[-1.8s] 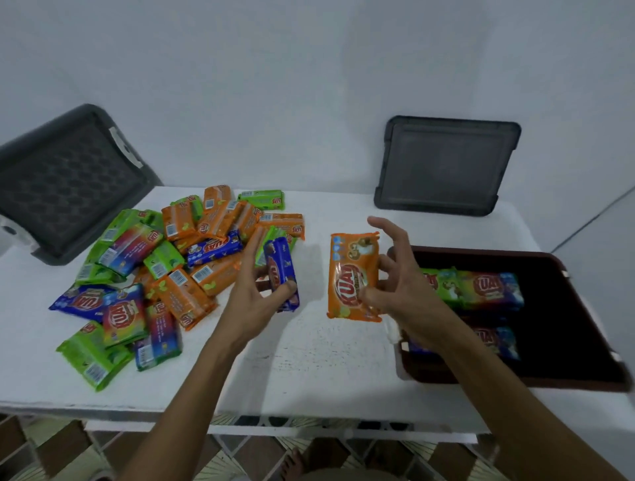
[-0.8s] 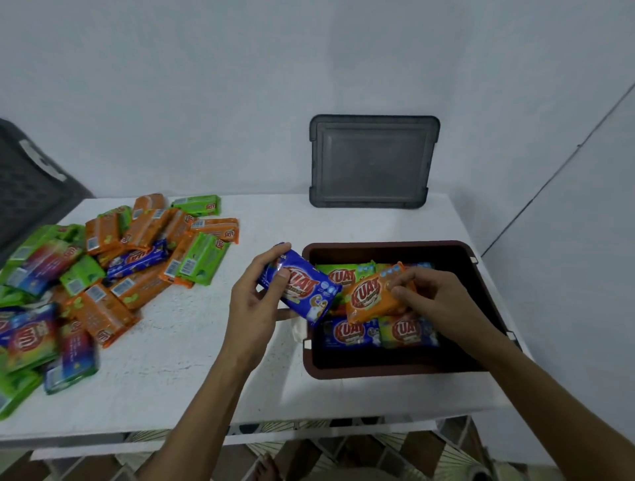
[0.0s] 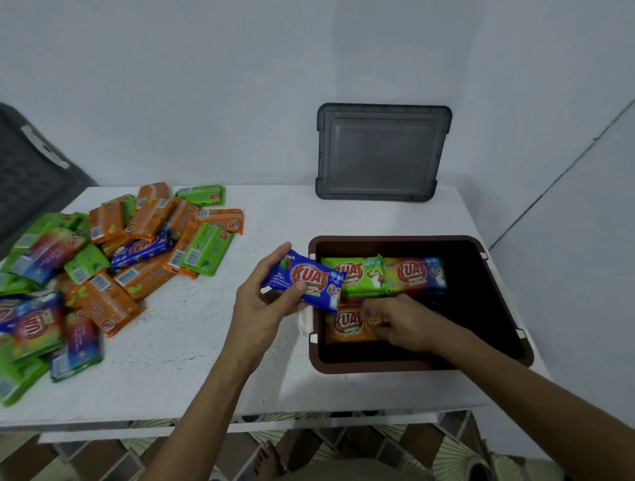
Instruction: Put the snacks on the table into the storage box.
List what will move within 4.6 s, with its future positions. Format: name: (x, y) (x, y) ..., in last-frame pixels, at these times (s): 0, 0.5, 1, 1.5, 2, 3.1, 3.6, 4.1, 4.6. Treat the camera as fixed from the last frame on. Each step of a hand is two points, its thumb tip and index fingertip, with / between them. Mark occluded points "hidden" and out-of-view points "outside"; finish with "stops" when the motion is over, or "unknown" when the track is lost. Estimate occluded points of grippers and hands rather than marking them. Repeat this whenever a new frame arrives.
blue snack packet: (307, 281) (377, 278) (414, 319) (406, 324) stops
green snack packet: (207, 249) (207, 249) (207, 249) (207, 249) (200, 248) (336, 262) (373, 316) (357, 319) (354, 318)
orange snack packet: (184, 248) (184, 248) (184, 248) (184, 248) (183, 246) (243, 273) (319, 282) (319, 286) (366, 291)
left hand: (301, 286)/(288, 249) (354, 290)/(350, 257) (327, 303)/(334, 290) (269, 295)/(278, 271) (190, 273)/(178, 249) (260, 278)/(233, 239) (341, 303)/(328, 272) (336, 310)/(339, 271) (361, 316)/(356, 257)
right hand: (371, 329)/(364, 321) (411, 282)/(401, 268) (432, 318)/(431, 311) (342, 276)/(350, 276) (202, 267)/(178, 243) (357, 259)/(343, 243) (395, 319)/(380, 301) (377, 309)/(371, 293) (402, 299)/(390, 278)

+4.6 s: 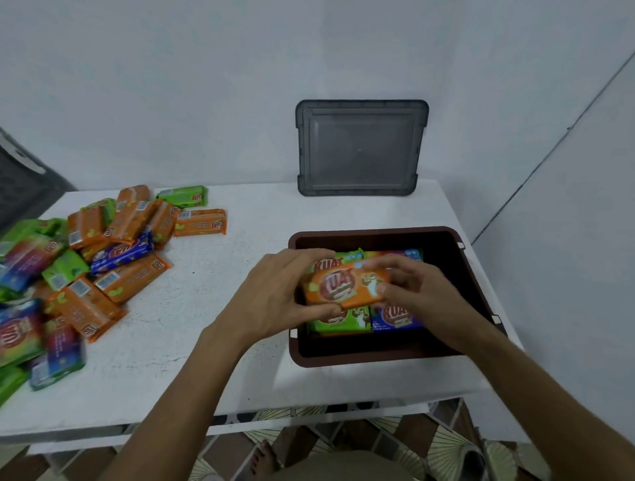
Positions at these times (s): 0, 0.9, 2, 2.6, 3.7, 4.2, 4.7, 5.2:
orange snack packet: (345, 285) (394, 310) stops
blue snack packet: (122, 253) (122, 253) (122, 253) (134, 265) (338, 267) (352, 278) (338, 305) (338, 309)
orange snack packet: (89, 307) (89, 307) (100, 306) (87, 302) (215, 254) (244, 259) (268, 265) (290, 261)
left hand: (338, 309)/(332, 251) (299, 299)/(307, 288) (98, 310)/(76, 275) (76, 287)/(82, 262) (158, 235)/(243, 242) (211, 242)/(237, 218) (232, 248)/(245, 227) (253, 243)/(269, 227)
right hand: (378, 290)/(366, 271) (406, 295)/(408, 289) (123, 243)/(135, 228) (131, 258)/(127, 243) (344, 253)/(343, 237) (359, 268)/(356, 253) (353, 310)/(344, 290) (355, 298)/(352, 274)

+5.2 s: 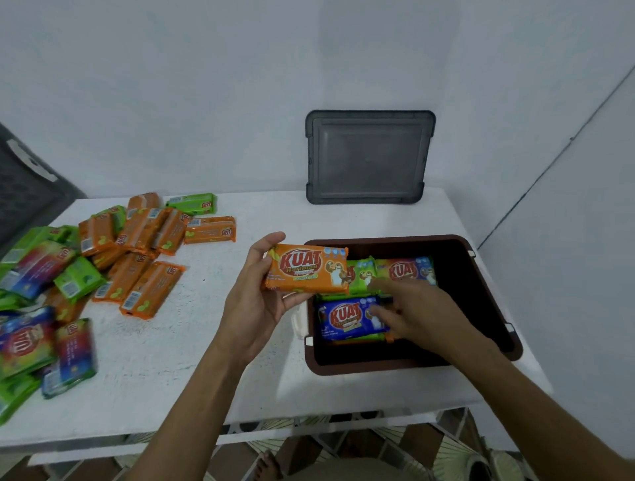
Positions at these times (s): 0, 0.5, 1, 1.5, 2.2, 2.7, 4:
orange snack packet: (307, 269) (404, 285) (416, 314) stops
orange snack packet: (210, 229) (210, 229) (210, 229) (210, 229) (204, 228) (227, 216) (347, 313)
orange snack packet: (152, 290) (152, 290) (152, 290) (152, 290) (162, 278) (165, 274) (314, 269)
left hand: (270, 251)/(286, 235) (333, 281)/(339, 266) (349, 331)/(346, 256) (352, 324)/(344, 256) (172, 287)/(159, 269) (179, 278)/(165, 239) (307, 281)/(296, 252)
right hand: (369, 306)/(366, 282) (430, 284)/(416, 266) (432, 310)/(426, 297) (407, 288)/(405, 273) (204, 239)/(201, 214) (216, 229)/(205, 188) (368, 326)/(344, 293)

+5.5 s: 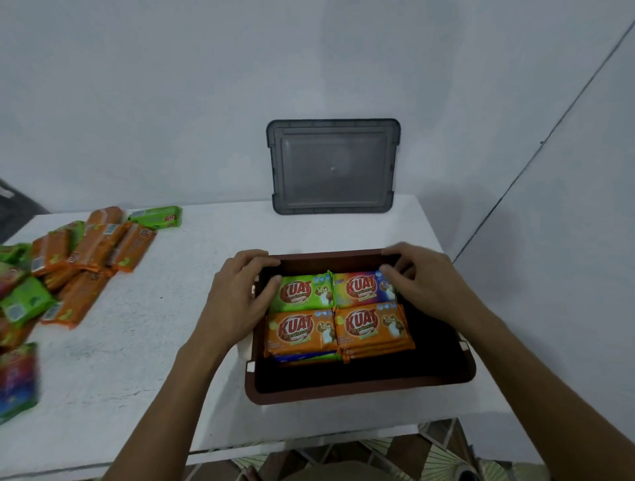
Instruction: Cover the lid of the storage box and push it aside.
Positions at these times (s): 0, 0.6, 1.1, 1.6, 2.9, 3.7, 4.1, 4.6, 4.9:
brown storage box: (355, 325) (351, 333) (351, 333) (351, 333) hidden hidden (366, 275) (366, 229) (367, 230)
gray box lid: (333, 167) (333, 165) (336, 174) (341, 234) (352, 317) (357, 299) (365, 219) (363, 180) (363, 181)
left hand: (277, 278)/(277, 264) (268, 155)/(268, 172) (247, 148)/(273, 175) (253, 237)/(256, 227) (263, 318)/(245, 303) (290, 300)/(266, 271) (315, 212)/(295, 199) (318, 174)/(303, 166) (318, 174)/(304, 165)
right hand: (380, 267)/(380, 250) (399, 147)/(397, 164) (407, 152)/(394, 176) (424, 230)/(414, 215) (438, 308)/(451, 288) (435, 290)/(432, 267) (433, 211)/(429, 201) (422, 170)/(418, 160) (422, 172)/(418, 164)

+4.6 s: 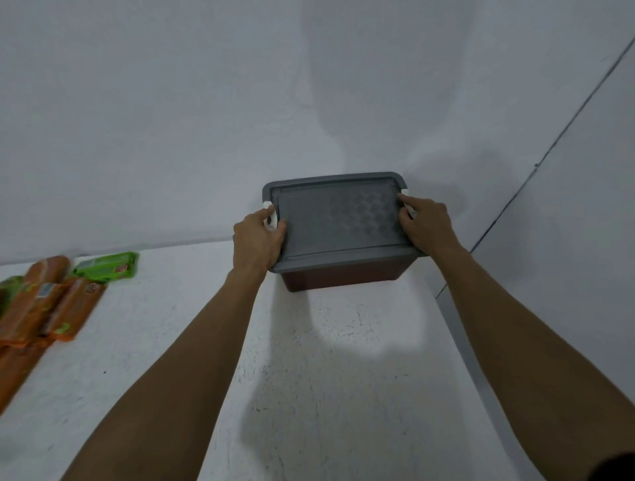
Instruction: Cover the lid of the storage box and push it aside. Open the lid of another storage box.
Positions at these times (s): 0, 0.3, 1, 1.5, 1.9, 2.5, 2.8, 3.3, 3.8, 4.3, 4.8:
brown storage box: (345, 275) (345, 277) (322, 290) stops
gray box lid: outside outside outside outside outside outside outside (86, 323) (196, 395) (184, 414) (171, 422)
left hand: (285, 218)/(269, 207) (284, 218)/(270, 206) (72, 268)/(70, 260) outside outside outside outside outside (78, 362)/(58, 336) (34, 385)/(48, 343) (0, 408)/(24, 400)
right hand: (405, 208)/(400, 195) (405, 210)/(400, 198) (195, 226)/(207, 211) outside outside outside outside (103, 271)/(114, 224) (244, 347)/(256, 302) (291, 359)/(290, 318) (296, 381)/(307, 360)

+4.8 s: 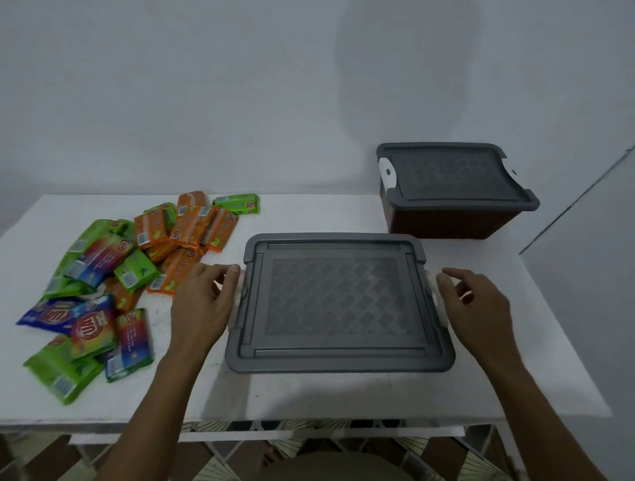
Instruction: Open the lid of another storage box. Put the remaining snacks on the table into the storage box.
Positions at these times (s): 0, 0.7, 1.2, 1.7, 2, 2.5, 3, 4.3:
brown storage box: hidden (334, 320) (334, 320) (334, 320) (334, 320) (334, 320) (331, 326) (346, 320)
gray box lid: (337, 300) (340, 243) (366, 199) (401, 190) (395, 213) stops
left hand: (234, 265)/(235, 268) (210, 234)/(230, 241) (268, 195)/(276, 182) (333, 185)/(338, 185) (333, 200)/(335, 204) (304, 218)/(307, 202) (253, 284)/(250, 249) (156, 239)/(145, 222)
right hand: (444, 275)/(445, 267) (458, 255)/(450, 244) (467, 207)/(470, 179) (469, 205)/(474, 182) (453, 229)/(460, 209) (449, 238)/(457, 217) (397, 283)/(403, 248) (187, 246)/(176, 234)

